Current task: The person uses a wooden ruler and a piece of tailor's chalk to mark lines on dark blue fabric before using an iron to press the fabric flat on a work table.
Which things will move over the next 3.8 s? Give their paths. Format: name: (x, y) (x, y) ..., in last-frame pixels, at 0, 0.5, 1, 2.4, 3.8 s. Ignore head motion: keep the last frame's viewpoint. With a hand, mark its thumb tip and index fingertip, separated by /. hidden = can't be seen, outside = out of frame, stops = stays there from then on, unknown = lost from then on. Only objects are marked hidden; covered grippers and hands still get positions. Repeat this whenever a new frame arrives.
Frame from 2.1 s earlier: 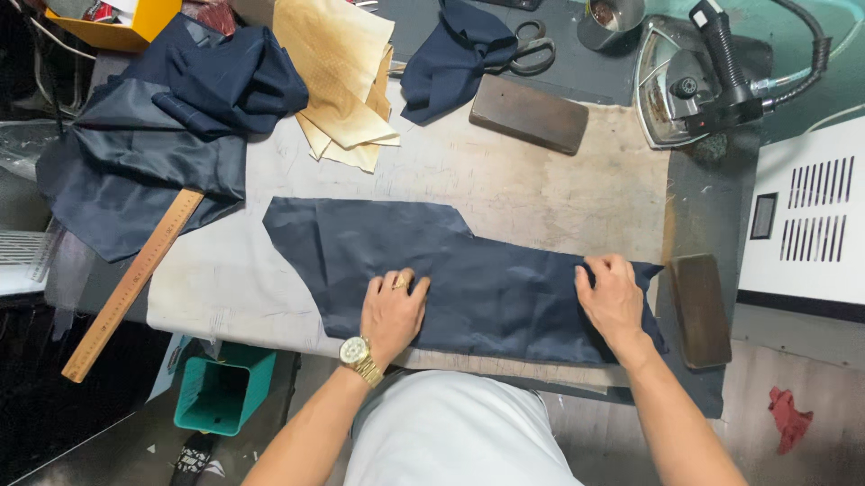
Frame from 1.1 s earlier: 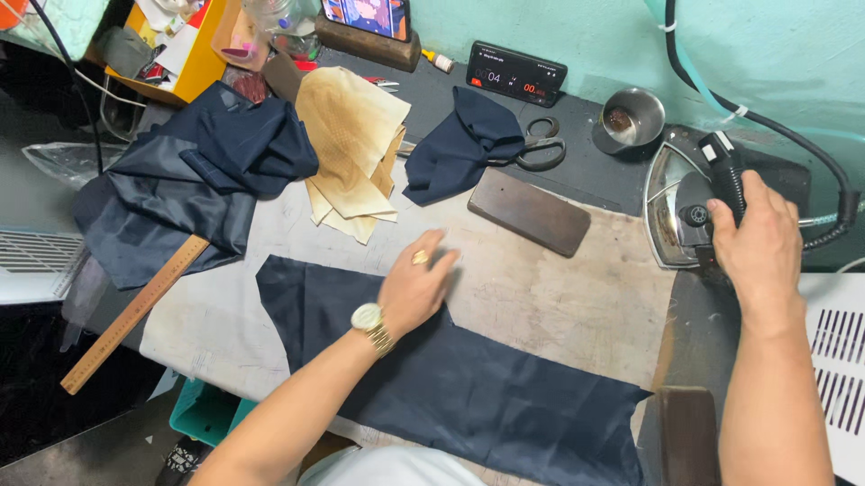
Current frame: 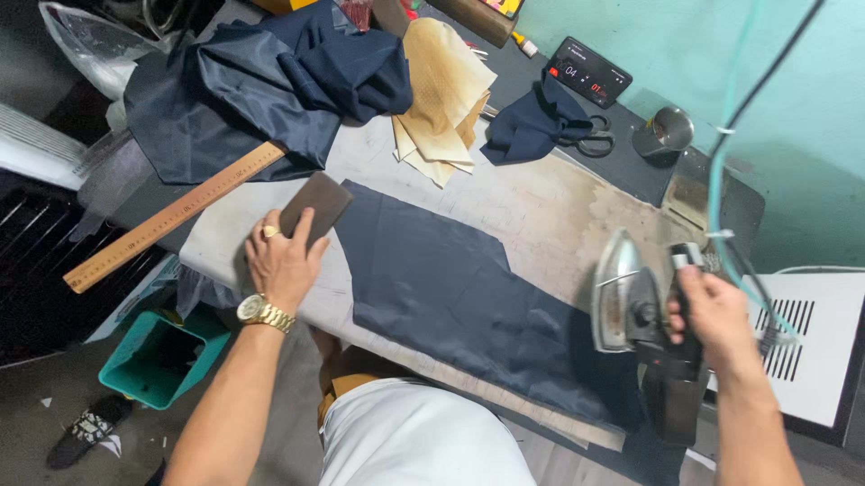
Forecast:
steam iron with black handle: (649, 308) (435, 269) (356, 214) (391, 227) (350, 233)
brown rectangular pressing block: (308, 216) (259, 233) (255, 229) (253, 229) (269, 227)
left hand: (329, 242)/(313, 211) (268, 264)/(255, 234) (264, 256)/(246, 229) (261, 255)/(244, 228) (278, 259)/(263, 224)
right hand: (682, 264)/(681, 292) (419, 243)/(447, 254) (337, 176)/(373, 196) (380, 191)/(412, 212) (329, 206)/(364, 220)

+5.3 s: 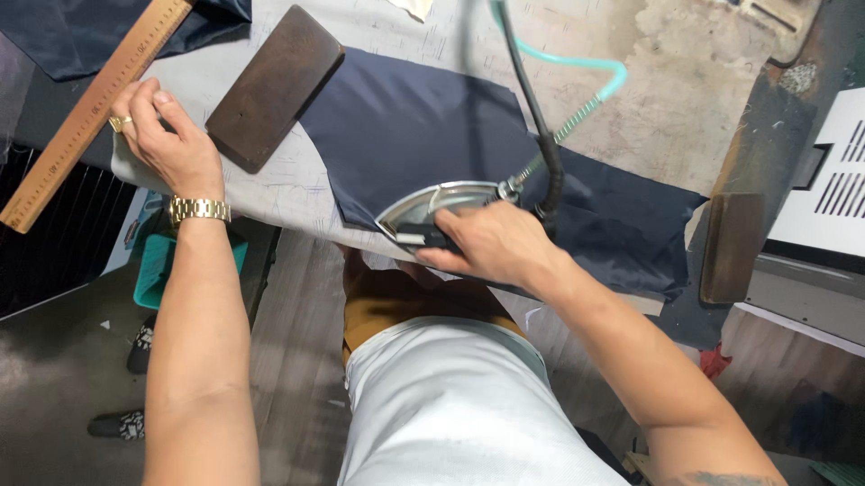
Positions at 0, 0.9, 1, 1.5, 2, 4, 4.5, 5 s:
steam iron with black handle: (453, 227) (379, 166) (359, 177) (370, 236) (397, 131) (604, 212) (683, 217) (629, 278)
left hand: (159, 95)/(158, 82) (157, 92)/(162, 79) (158, 93)/(164, 81) (164, 93)/(176, 86) (169, 94)/(181, 91) unknown
right hand: (422, 256)/(461, 233) (345, 152)/(399, 157) (327, 171)/(378, 170) (342, 245)/(388, 243) (373, 82)/(416, 105) (593, 186)/(614, 207) (677, 198)/(699, 213) (602, 306)/(654, 302)

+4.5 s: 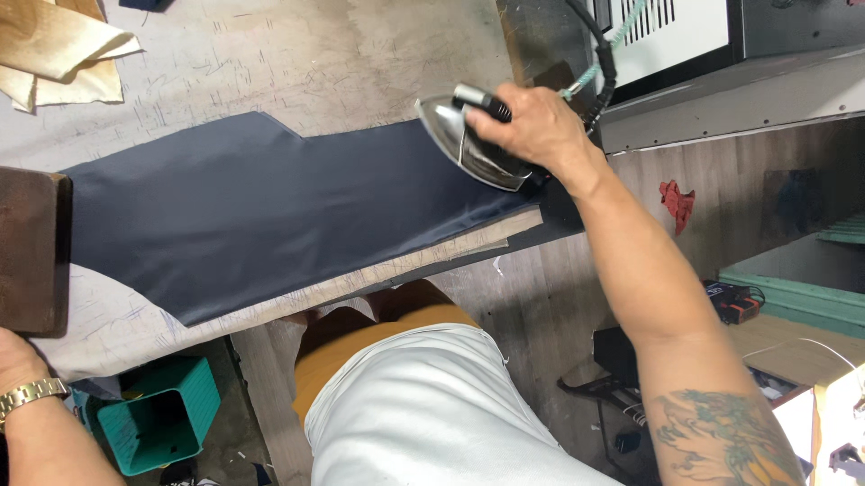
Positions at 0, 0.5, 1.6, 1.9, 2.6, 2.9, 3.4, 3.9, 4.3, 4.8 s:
steam iron with black handle: (487, 139) (483, 218) (416, 242) (482, 208) (262, 237) (129, 267) (109, 311) (139, 320) (83, 299) outside
brown rectangular pressing block: (24, 251) (24, 251) (24, 251) (24, 251) (24, 251) (24, 251) (24, 251) (24, 251) outside outside
right hand: (465, 128)/(503, 126) (476, 258)/(515, 227) (407, 280)/(437, 247) (476, 201)/(522, 199) (224, 234)/(271, 212) (72, 272)/(142, 245) (60, 349)/(124, 304) (94, 332)/(168, 312) (25, 287)/(109, 274) outside

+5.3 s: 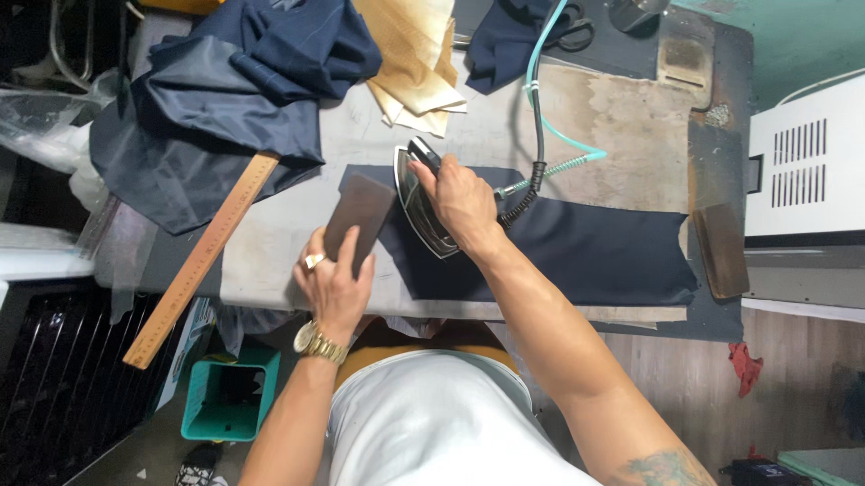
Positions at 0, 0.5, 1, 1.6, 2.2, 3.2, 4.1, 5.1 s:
steam iron with black handle: (435, 200) (530, 201) (454, 221) (464, 293) (443, 220) (557, 232) (573, 266) (635, 171)
brown rectangular pressing block: (354, 224) (339, 194) (340, 191) (345, 189) (344, 191) (347, 191) (345, 192) (413, 182)
left hand: (370, 257)/(357, 229) (357, 224)/(345, 199) (348, 220)/(343, 201) (350, 216)/(346, 200) (347, 216)/(345, 199) (349, 215)/(345, 199) (365, 221)/(347, 197) (422, 213)/(415, 189)
right hand: (413, 169)/(446, 181) (519, 170)/(542, 183) (431, 217)/(456, 208) (444, 327)/(469, 306) (416, 198)/(444, 200) (537, 243)/(559, 236) (549, 257)/(585, 263) (626, 137)/(642, 157)

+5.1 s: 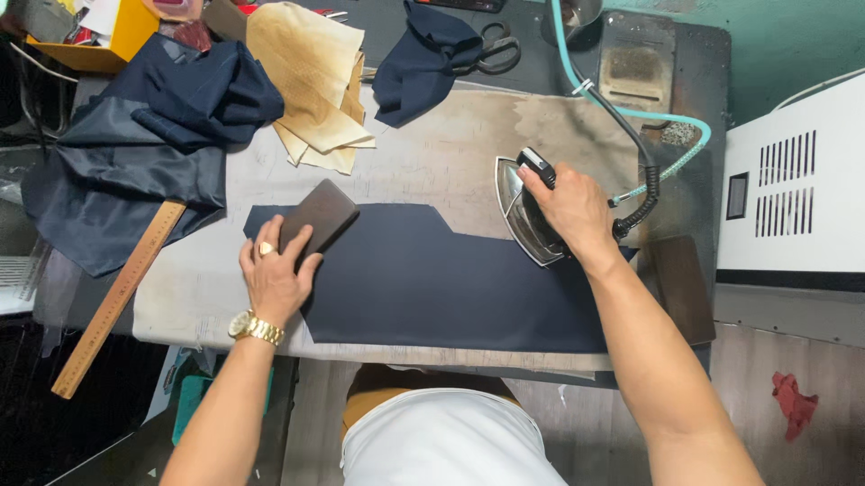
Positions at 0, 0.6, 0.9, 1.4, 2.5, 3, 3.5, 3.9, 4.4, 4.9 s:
steam iron with black handle: (541, 209) (544, 196) (547, 190) (500, 223) (524, 211) (480, 227) (393, 327) (458, 342) (540, 348) (536, 288)
dark blue cut fabric panel: (443, 283) (452, 282) (440, 285) (322, 268) (341, 273) stops
brown rectangular pressing block: (315, 223) (390, 153) (390, 153) (390, 153) (408, 292) (328, 283) (275, 307) (279, 303) (291, 295) (452, 337)
left hand: (319, 255)/(309, 231) (324, 197)/(300, 173) (279, 232)/(273, 227) (286, 174)/(280, 158) (409, 331)/(403, 301) (351, 307)/(329, 287) (302, 326)/(277, 307) (303, 325)/(276, 305) (302, 322)/(281, 301) (426, 368)/(431, 341)
right hand: (522, 174)/(553, 193) (527, 158)/(555, 180) (530, 146)/(559, 172) (480, 187)/(497, 209) (501, 185)/(534, 191) (448, 215)/(474, 215) (364, 366)/(377, 329) (445, 396)/(462, 358) (526, 392)/(535, 362) (528, 271)/(544, 263)

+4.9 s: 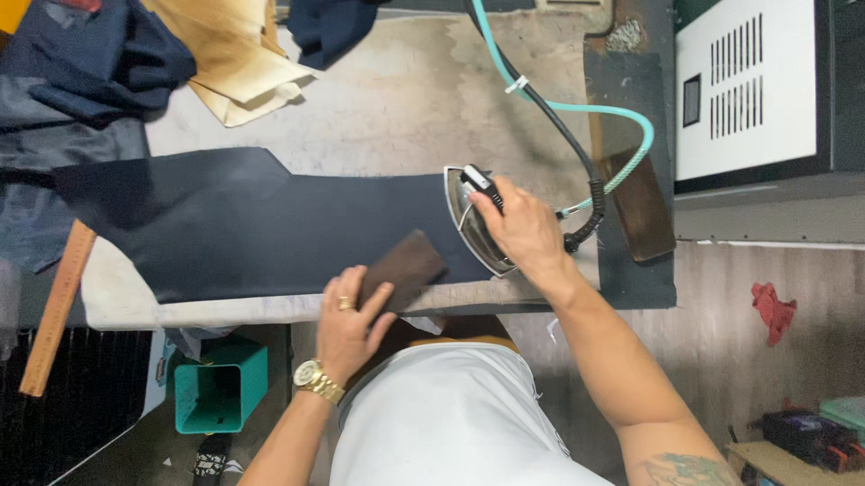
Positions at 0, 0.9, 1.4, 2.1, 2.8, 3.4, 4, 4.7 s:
steam iron with black handle: (489, 220) (548, 121) (548, 121) (548, 121) (561, 90) (559, 86) (555, 78) (494, 118)
dark blue cut fabric panel: (284, 229) (281, 232) (325, 107) (326, 221) (346, 228) (334, 231) (382, 210) (382, 210)
brown rectangular pressing block: (399, 275) (364, 29) (364, 29) (364, 29) (364, 29) (364, 29) (381, 15) (99, 275)
left hand: (390, 315)/(390, 288) (454, 284)/(443, 249) (78, 94)/(78, 74) (174, 261)/(170, 280) (156, 272)/(152, 292) (242, 223)/(237, 211) (403, 67)/(381, 18) (196, 278)/(161, 260)
right hand: (473, 200)/(491, 191) (469, 235)/(487, 223) (555, 236)/(537, 211) (517, 179)/(541, 165) (570, 75)/(594, 50) (460, 168)/(459, 141) (552, 63)/(575, 22) (472, 69)/(502, 99)

